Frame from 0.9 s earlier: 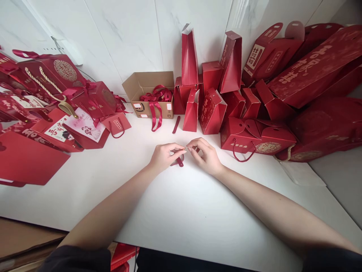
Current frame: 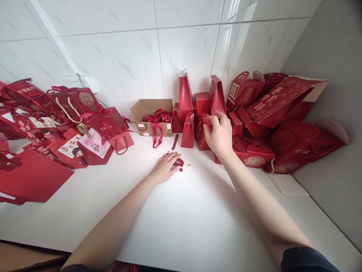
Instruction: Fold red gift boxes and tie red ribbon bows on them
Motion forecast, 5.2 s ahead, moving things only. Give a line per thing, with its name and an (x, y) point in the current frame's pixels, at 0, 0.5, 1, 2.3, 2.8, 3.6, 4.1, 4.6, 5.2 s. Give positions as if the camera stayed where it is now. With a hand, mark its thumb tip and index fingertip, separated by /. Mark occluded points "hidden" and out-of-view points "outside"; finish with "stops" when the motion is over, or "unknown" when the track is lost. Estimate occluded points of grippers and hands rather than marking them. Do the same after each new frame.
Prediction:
red floral gift box with gold characters: (202, 134) (206, 131) (205, 147) (202, 156) (201, 152) (199, 154) (191, 162) (184, 156) (187, 159)
red ribbon handle strip: (179, 162) (179, 157) (179, 158) hidden (169, 150) stops
left hand: (180, 166)/(182, 156) (180, 162)/(179, 148) (177, 161)/(179, 155) (193, 163)/(196, 162) (186, 168)/(198, 169) (188, 159)/(194, 146) (181, 159)/(179, 149) (178, 157)/(179, 151) (174, 160)/(182, 150)
right hand: (206, 126)/(207, 120) (214, 129)/(219, 124) (223, 131)/(213, 133) (203, 139)/(214, 147) (206, 137)/(211, 146) unknown

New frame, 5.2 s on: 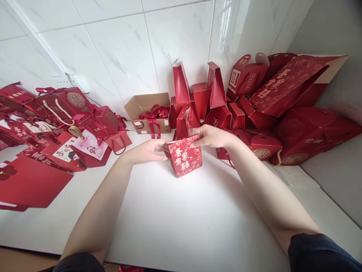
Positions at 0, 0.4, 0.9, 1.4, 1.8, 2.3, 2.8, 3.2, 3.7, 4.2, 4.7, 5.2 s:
red floral gift box with gold characters: (186, 156) (188, 158) (189, 159) (185, 155) (184, 156) (185, 158) (182, 160) (141, 126) (149, 136) (147, 144) (177, 162) (178, 163)
red ribbon handle strip: (165, 148) (165, 148) (165, 148) (165, 148) (165, 148) (165, 148) (165, 148) (165, 148) (167, 154) (174, 140) (180, 135) (174, 142)
left hand: (171, 159)/(179, 148) (173, 155)/(168, 161) (178, 164)/(169, 163) (173, 140)/(172, 150) (178, 147)/(179, 149) (178, 152)/(179, 150) (174, 147)/(173, 147) (127, 122)/(123, 115) (137, 127)/(136, 125) (140, 134)/(140, 133) (173, 149)/(177, 146) (170, 150)/(170, 153)
right hand: (191, 148)/(190, 146) (195, 149)/(191, 148) (195, 151)/(194, 150) (190, 150)/(190, 148) (188, 147)/(192, 150) (185, 145)/(198, 149) (182, 143)/(197, 151) (187, 144)/(188, 149) (171, 160)/(167, 158) (182, 131)/(180, 133) (184, 139)/(182, 128) (176, 145)/(173, 136)

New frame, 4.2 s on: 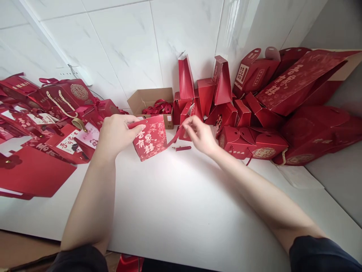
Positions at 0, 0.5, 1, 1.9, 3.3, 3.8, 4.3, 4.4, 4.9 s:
red floral gift box with gold characters: (149, 138) (179, 158) (180, 158) (180, 164) (176, 155) (155, 142) (155, 155) (156, 155) (169, 153)
red ribbon handle strip: (177, 134) (185, 129) (178, 136) (179, 141) (174, 137) (155, 111) (164, 128) (163, 129) (171, 126)
left hand: (143, 128)/(143, 127) (175, 144)/(179, 141) (172, 145)/(173, 148) (168, 146)/(170, 152) (173, 145)/(176, 141) (150, 127)/(149, 127) (155, 137)/(152, 137) (156, 138)/(154, 139) (167, 135)/(168, 134)
right hand: (185, 126)/(183, 128) (187, 134)/(186, 123) (179, 140)/(177, 130) (182, 136)/(179, 133) (185, 139)/(178, 137) (185, 132)/(182, 130) (183, 145)/(181, 145) (182, 147)/(178, 144) (183, 149)/(181, 150)

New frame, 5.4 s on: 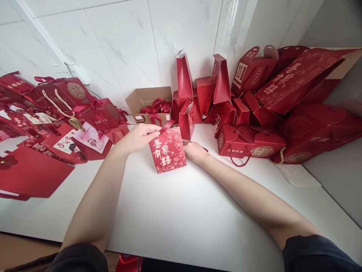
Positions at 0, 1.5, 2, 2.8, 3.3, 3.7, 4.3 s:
red floral gift box with gold characters: (168, 150) (174, 159) (174, 159) (175, 159) (175, 161) (175, 159) (175, 155)
red ribbon handle strip: (166, 126) (174, 133) (175, 133) (174, 133) (173, 127) stops
left hand: (162, 133)/(166, 131) (171, 140)/(162, 149) (171, 140)/(166, 150) (171, 145)/(161, 149) (173, 146)/(160, 149) (171, 144)/(174, 141) (174, 143)/(168, 148)
right hand: (183, 149)/(182, 152) (179, 142)/(179, 142) (178, 143)/(179, 142) (180, 143)/(175, 143) (179, 144)/(173, 140) (176, 140)/(180, 138) (176, 136)/(178, 130)

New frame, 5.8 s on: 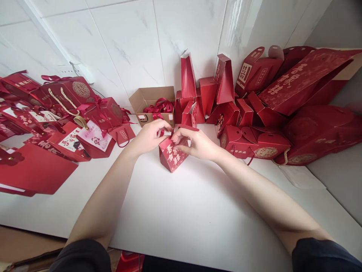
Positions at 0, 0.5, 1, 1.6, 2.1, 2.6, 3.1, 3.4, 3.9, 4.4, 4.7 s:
red floral gift box with gold characters: (174, 154) (177, 154) (179, 151) stops
red ribbon handle strip: (187, 129) (186, 134) (179, 137) (182, 129) (179, 130) stops
left hand: (170, 137)/(173, 133) (175, 141)/(180, 136) (177, 137)/(182, 134) (177, 136)/(180, 131) (177, 137)/(180, 136) (176, 137)/(178, 138) (180, 139)/(182, 134) (179, 138)/(180, 129) (178, 136)/(177, 139) (177, 136)/(174, 138) (178, 136)/(177, 138)
right hand: (178, 148)/(175, 144) (178, 135)/(179, 136) (179, 139)/(184, 144) (188, 132)/(190, 135) (183, 133)/(183, 135) (182, 131)/(183, 135) (183, 132)/(183, 134) (182, 134)/(183, 135) (183, 133)/(182, 129) (181, 135)/(182, 138) (184, 136)/(184, 138)

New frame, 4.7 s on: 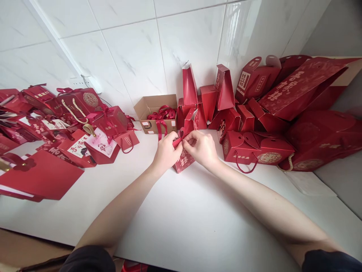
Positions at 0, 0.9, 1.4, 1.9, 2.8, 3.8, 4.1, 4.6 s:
right hand: (187, 142)/(187, 144) (190, 132)/(181, 133) (184, 141)/(184, 136) (184, 138)/(183, 132) (187, 145)/(187, 145) (186, 138)/(187, 141) stops

